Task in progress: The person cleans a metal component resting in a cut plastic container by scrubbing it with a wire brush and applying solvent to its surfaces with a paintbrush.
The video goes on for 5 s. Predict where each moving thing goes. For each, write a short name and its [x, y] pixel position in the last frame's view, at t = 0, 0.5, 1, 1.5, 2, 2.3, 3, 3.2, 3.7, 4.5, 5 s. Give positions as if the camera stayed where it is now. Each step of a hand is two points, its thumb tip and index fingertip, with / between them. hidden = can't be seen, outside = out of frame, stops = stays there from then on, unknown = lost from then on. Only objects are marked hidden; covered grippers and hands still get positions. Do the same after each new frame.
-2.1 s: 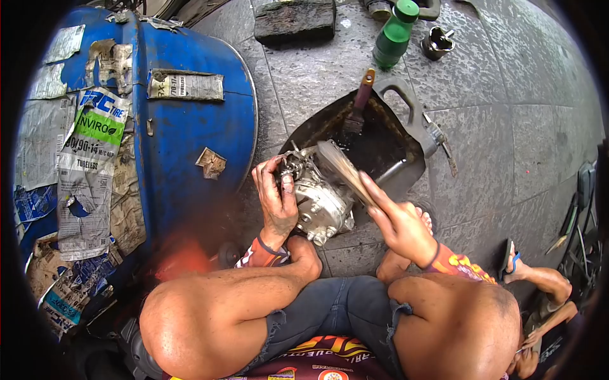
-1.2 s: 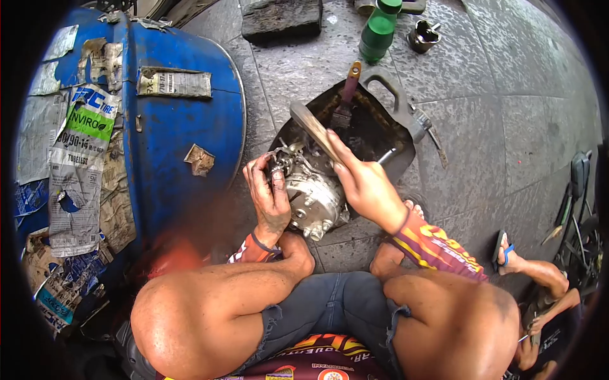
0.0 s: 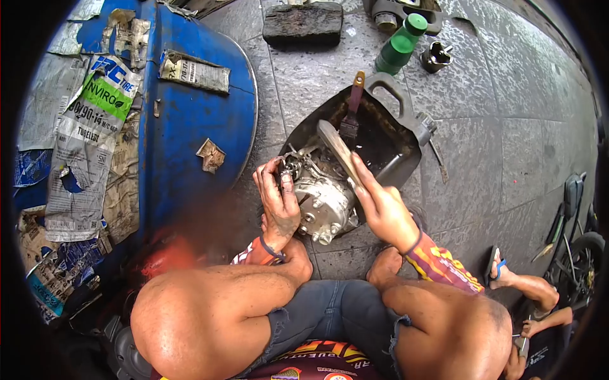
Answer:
wooden wire brush: [343, 157] [367, 188] [343, 159] [344, 141] [349, 147] [346, 148] [331, 155] [343, 145] [366, 175] [356, 161] [366, 179]
silver metal engine component: [319, 196] [322, 197] [323, 204] [325, 202] [328, 198] [327, 199] stops
right hand: [358, 193]/[359, 153] [381, 221]/[377, 182] [357, 195]/[358, 156] [362, 178]/[360, 137] [365, 174]/[358, 137] [363, 180]/[357, 146] [350, 187]/[349, 147] [356, 181]/[356, 143] [376, 201]/[375, 164] [374, 195]/[368, 157] [380, 213]/[377, 175]

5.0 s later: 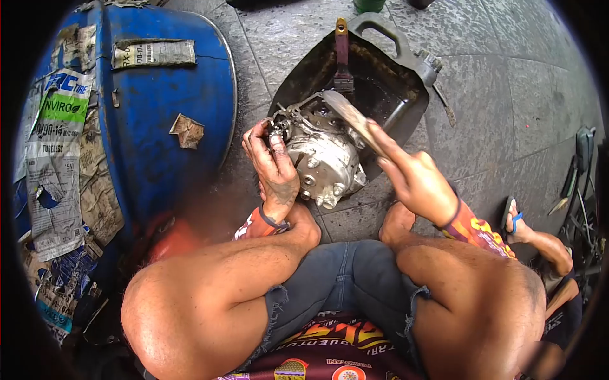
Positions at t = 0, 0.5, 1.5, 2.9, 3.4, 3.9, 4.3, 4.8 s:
wooden wire brush: [360, 125] [343, 117] [341, 96] [336, 99] [336, 99] [501, 84] [458, 67] [453, 70]
silver metal engine component: [321, 159] [321, 160] [324, 159] [323, 161] [324, 161] [326, 151] [330, 152] [333, 151]
left hand: [275, 137]/[268, 121] [281, 141]/[273, 122] [283, 140]/[274, 121] [274, 138]/[269, 121] [282, 138]/[272, 120] [285, 135]/[273, 116] [302, 142]/[269, 111] [312, 147]/[277, 114]
right hand: [381, 163]/[372, 120] [373, 159]/[363, 114] [363, 133]/[353, 90] [353, 133]/[345, 95] [358, 137]/[352, 90] [483, 114]/[500, 100] [465, 97]/[462, 70] [365, 90]/[375, 67]

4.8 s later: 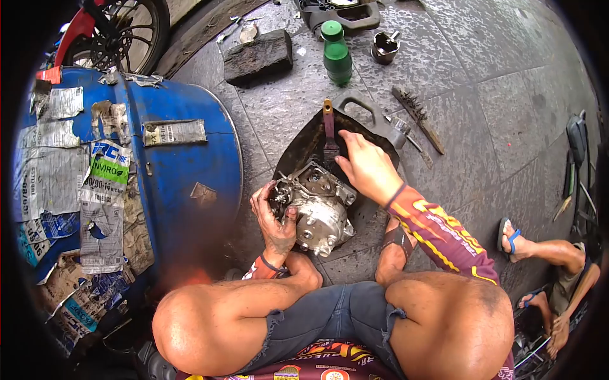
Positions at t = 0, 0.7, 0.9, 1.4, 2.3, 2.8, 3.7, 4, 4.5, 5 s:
purple-handled paintbrush: [329, 127] [341, 156] [343, 146] [356, 136] [359, 161] [356, 145] [331, 144] [332, 142] [331, 148] [329, 138]
right hand: [339, 156]/[345, 135] [321, 168]/[322, 163] [323, 158]/[324, 153] [343, 144]/[343, 139] [346, 171]/[345, 165] [345, 153]/[345, 149] [322, 152]/[321, 146] [324, 153]/[324, 150] [321, 158]/[320, 152] [314, 151]/[312, 146]

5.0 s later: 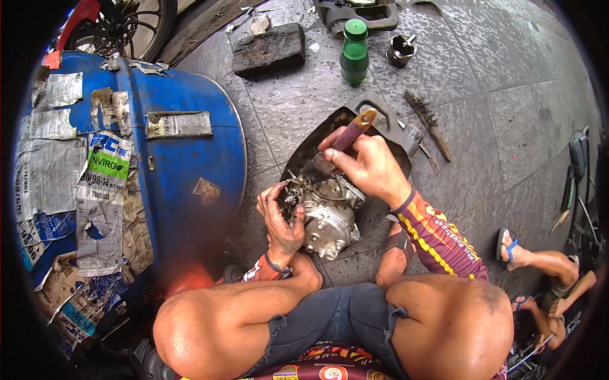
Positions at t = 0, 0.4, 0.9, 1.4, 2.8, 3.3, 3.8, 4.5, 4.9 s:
purple-handled paintbrush: [344, 141] [343, 146] [357, 163] [351, 180] [361, 153] [360, 122] [388, 117] [319, 148] [347, 174]
silver metal engine component: [324, 215] [322, 210] [315, 215] [315, 215] [327, 193] [326, 197] stops
left hand: [304, 206]/[284, 183] [306, 205]/[283, 183] [269, 240]/[272, 233] [288, 243]/[283, 236] [317, 211]/[291, 200] [315, 212]/[296, 177] [312, 212]/[299, 168] [322, 197]/[296, 167] [320, 195]/[298, 168]
right hand: [329, 153]/[327, 148] [337, 148]/[338, 143] [352, 168]/[348, 160] [343, 185]/[337, 179] [356, 158]/[349, 143] [348, 127]/[348, 123] [372, 120]/[371, 121] [312, 158]/[319, 151] [342, 182]/[341, 174]

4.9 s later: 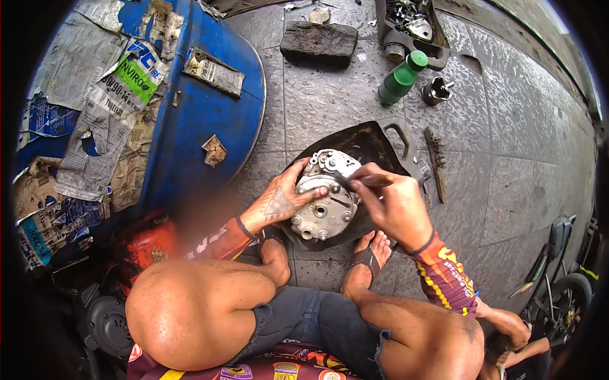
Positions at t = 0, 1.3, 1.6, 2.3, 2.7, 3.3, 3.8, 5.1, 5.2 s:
purple-handled paintbrush: [364, 181] [380, 124] [379, 122] [309, 170] [375, 164] [367, 112] [354, 141] [368, 164] [387, 152]
silver metal engine component: [324, 196] [328, 197] [328, 196] [321, 206] [328, 197] [326, 205] [328, 210] [323, 201] [322, 201]
left hand: [326, 193]/[310, 161] [321, 188]/[309, 162] [325, 191]/[311, 162] [328, 196]/[312, 168] [326, 195]/[307, 164] [320, 207]/[304, 172] [322, 215]/[304, 177] [313, 193]/[295, 171] [312, 193]/[294, 173]
right hand: [357, 187]/[359, 180] [368, 127]/[368, 124] [364, 130]/[360, 126] [311, 172]/[311, 163] [374, 163]/[376, 155] [353, 129]/[351, 128] [350, 159]/[353, 154] [365, 172]/[366, 162] [373, 157]/[374, 155]

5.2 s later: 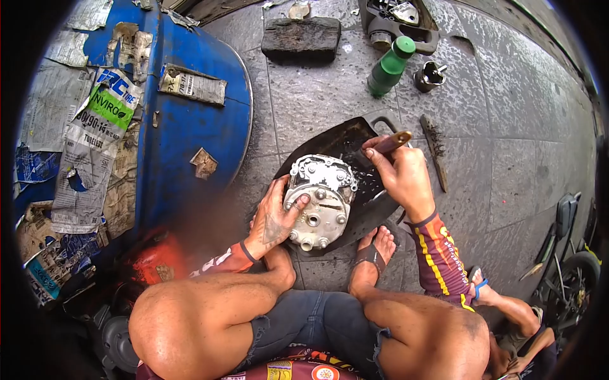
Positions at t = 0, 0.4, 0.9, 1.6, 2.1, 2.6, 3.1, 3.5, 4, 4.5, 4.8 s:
purple-handled paintbrush: [381, 147] [364, 138] [341, 129] [336, 128] [401, 175] [378, 192] [365, 159] [384, 191] [380, 212] [400, 185] [404, 178]
right hand: [366, 155]/[367, 151] [350, 149]/[352, 143] [332, 143]/[335, 138] [331, 139]/[336, 136] [387, 178]/[386, 173] [366, 197]/[368, 193] [362, 158]/[364, 150] [374, 195]/[370, 191] [361, 215]/[359, 210] [385, 184]/[385, 181] [388, 180]/[387, 176]

